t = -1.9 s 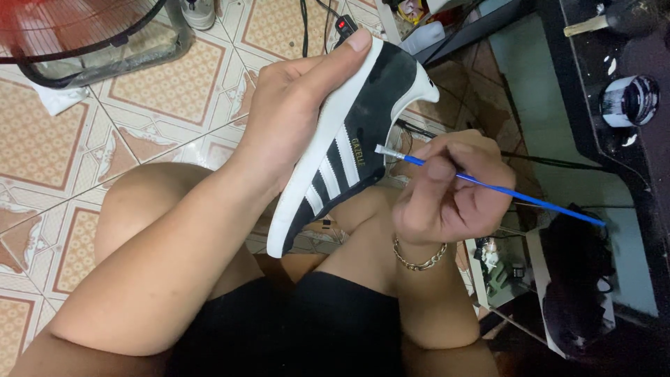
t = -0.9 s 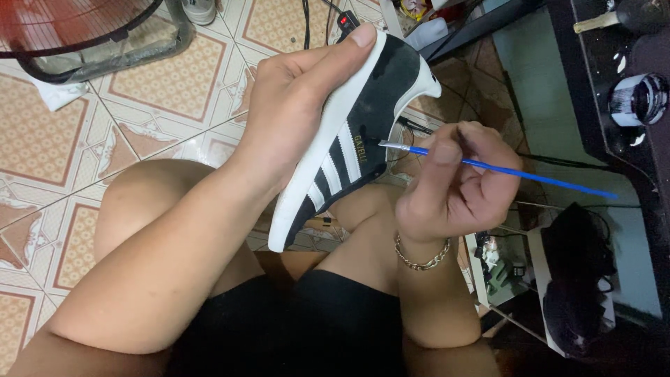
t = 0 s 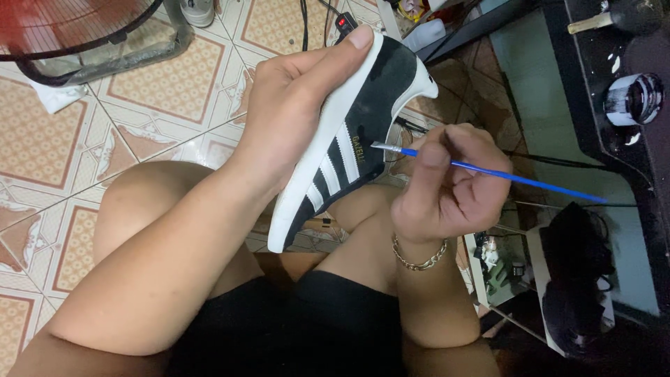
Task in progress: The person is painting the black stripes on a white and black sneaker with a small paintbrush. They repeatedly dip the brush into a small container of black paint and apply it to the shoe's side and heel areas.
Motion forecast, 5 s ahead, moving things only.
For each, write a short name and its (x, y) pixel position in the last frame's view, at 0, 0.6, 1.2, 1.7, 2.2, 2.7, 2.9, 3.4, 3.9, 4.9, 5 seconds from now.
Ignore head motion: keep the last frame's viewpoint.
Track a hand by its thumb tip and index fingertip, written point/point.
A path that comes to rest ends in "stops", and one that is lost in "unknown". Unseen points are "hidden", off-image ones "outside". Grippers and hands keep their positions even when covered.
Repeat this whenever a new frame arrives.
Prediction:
black and white striped sneaker: (343, 138) (349, 135) (330, 130) (328, 150) (328, 155) (328, 147) (334, 145) (338, 149) stops
small blue paintbrush: (488, 172) (504, 176) outside outside outside outside outside (490, 152) (491, 143) (493, 141) (495, 146)
left hand: (359, 38)/(380, 77) (367, 34)/(384, 77) (328, 13)/(348, 50) (331, 14)/(361, 46) (334, 23)/(353, 54) (350, 40)/(352, 58) (366, 47)/(366, 62) (377, 64)/(371, 64) (386, 67)/(374, 65) stops
right hand: (437, 146)/(462, 134) (455, 142)/(473, 134) outside outside outside outside outside (461, 129)/(485, 121) (457, 121)/(475, 113) stops

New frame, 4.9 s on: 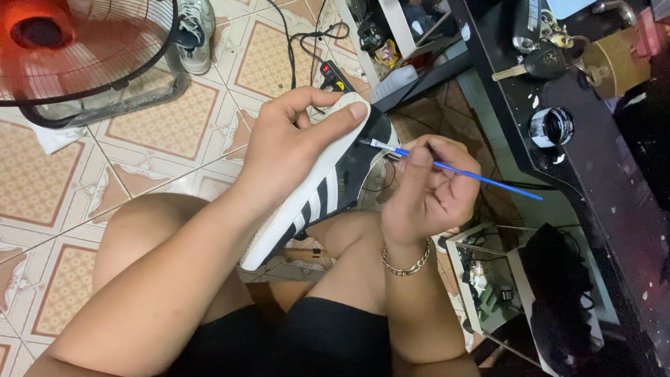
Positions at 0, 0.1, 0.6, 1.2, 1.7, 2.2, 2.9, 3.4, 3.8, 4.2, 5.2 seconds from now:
black and white striped sneaker: (322, 180) (323, 180) (324, 181) (313, 186) (313, 191) (313, 190) (328, 182) stops
small blue paintbrush: (452, 170) (454, 174) (455, 172) (664, 185) (636, 154) (660, 181) (453, 176) stops
left hand: (357, 112)/(349, 106) (355, 114)/(346, 109) (359, 115)/(349, 109) (340, 113)/(332, 110) (340, 110)/(333, 112) (343, 111)/(337, 111) (358, 111)/(345, 111) (358, 113)/(351, 113) (360, 113)/(349, 112) stops
right hand: (421, 150)/(436, 143) (419, 151)/(436, 145) (422, 149)/(437, 143) (653, 152)/outside (598, 118)/(621, 106) (652, 142)/(668, 137) (417, 161)/(436, 146) stops

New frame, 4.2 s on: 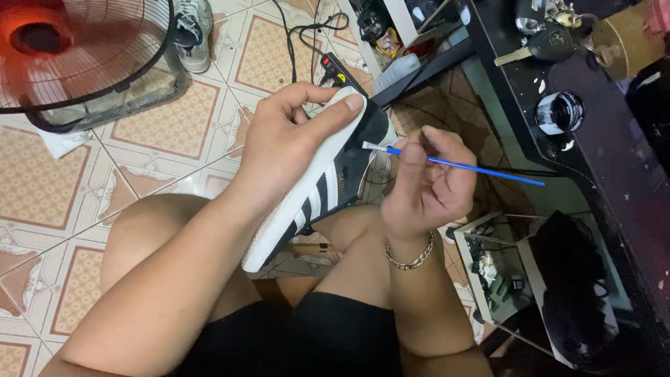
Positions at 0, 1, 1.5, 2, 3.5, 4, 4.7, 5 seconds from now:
black and white striped sneaker: (322, 178) (322, 176) (322, 175) (323, 178) (309, 190) (312, 181) (320, 173) (319, 172)
small blue paintbrush: (452, 164) (449, 167) (446, 178) (453, 177) (653, 143) (661, 209) (438, 171) (434, 170)
left hand: (353, 107)/(342, 106) (353, 107)/(338, 104) (353, 106)/(335, 100) (354, 108)/(336, 105) (331, 103)/(329, 107) (345, 104)/(330, 109) (349, 100)/(337, 106) (350, 99)/(338, 107)
right hand: (413, 146)/(429, 135) (410, 148)/(428, 132) (401, 158)/(419, 143) (412, 155)/(427, 142) (618, 105)/(649, 91) (665, 180)/outside (400, 156)/(413, 142) (395, 155)/(410, 141)

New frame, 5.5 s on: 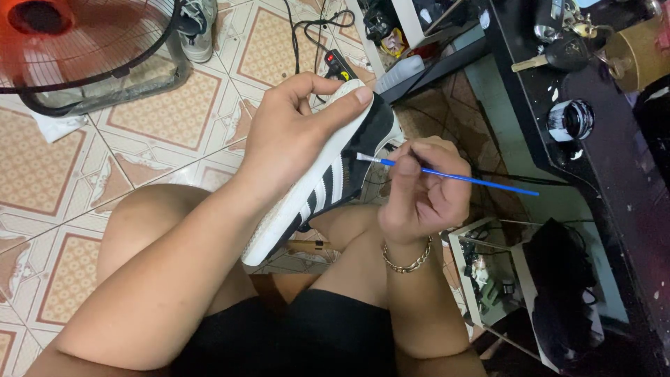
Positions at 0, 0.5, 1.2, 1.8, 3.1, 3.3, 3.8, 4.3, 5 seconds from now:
black and white striped sneaker: (327, 169) (327, 167) (329, 167) (329, 167) (321, 176) (316, 179) (315, 182) (317, 181) (331, 173)
small blue paintbrush: (446, 175) (448, 174) (445, 179) (442, 183) outside (663, 164) (664, 147) outside (463, 175)
left hand: (362, 98)/(343, 102) (366, 101)/(342, 98) (368, 100)/(342, 96) (368, 100)/(341, 97) (349, 89)/(346, 102) (344, 88)/(341, 103) (345, 91)/(343, 104) (348, 93)/(343, 105) (364, 94)/(352, 98)
right hand: (407, 156)/(423, 143) (406, 153)/(423, 142) (401, 154)/(417, 144) (401, 157)/(418, 148) outside (643, 124)/(669, 118) (625, 105)/(645, 98) (666, 127)/outside (428, 152)/(441, 144)

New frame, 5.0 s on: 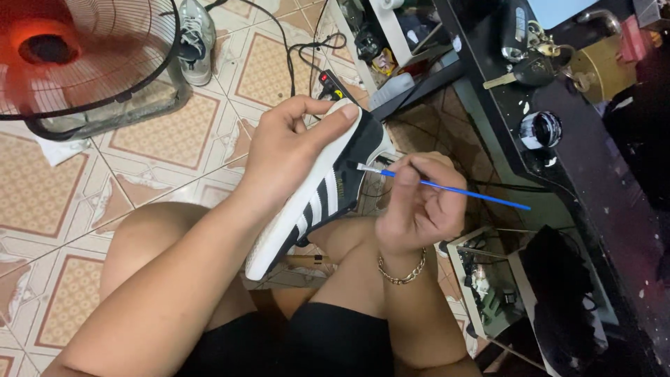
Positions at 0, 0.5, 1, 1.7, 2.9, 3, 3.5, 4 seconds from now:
black and white striped sneaker: (320, 188) (321, 187) (321, 185) (323, 185) (346, 149) (346, 149) (346, 153) (347, 160)
small blue paintbrush: (442, 187) (436, 192) (434, 192) (441, 187) outside outside (634, 154) (623, 145)
left hand: (348, 115)/(339, 118) (349, 113)/(337, 115) (351, 115)/(338, 114) (354, 117)/(337, 115) (322, 123)/(323, 81) (326, 129)/(320, 80) (322, 128)/(315, 82) (323, 131)/(320, 89)
right hand: (409, 167)/(421, 159) (398, 169)/(412, 161) (394, 168)/(407, 159) (405, 165)/(417, 154) outside outside (606, 125)/(637, 111) (588, 114)/(607, 104)

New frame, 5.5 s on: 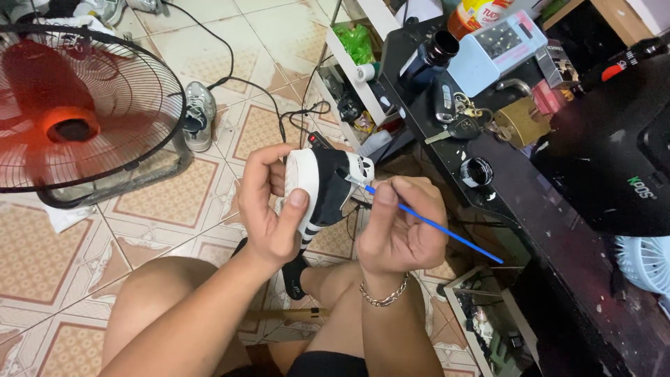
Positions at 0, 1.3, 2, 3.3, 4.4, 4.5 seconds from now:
black and white striped sneaker: (322, 193) (320, 192) (267, 167) (400, 230) (377, 297) (339, 260)
small blue paintbrush: (422, 218) (421, 217) (443, 195) (667, 278) outside outside
left hand: (305, 189)/(289, 150) (301, 190)/(286, 149) (188, 148)/(215, 131) (269, 193)/(363, 189) (656, 259)/outside (639, 234)/(658, 236)
right hand: (389, 185)/(403, 179) (388, 188)/(406, 176) (435, 182)/(446, 164) outside/(669, 249) outside outside

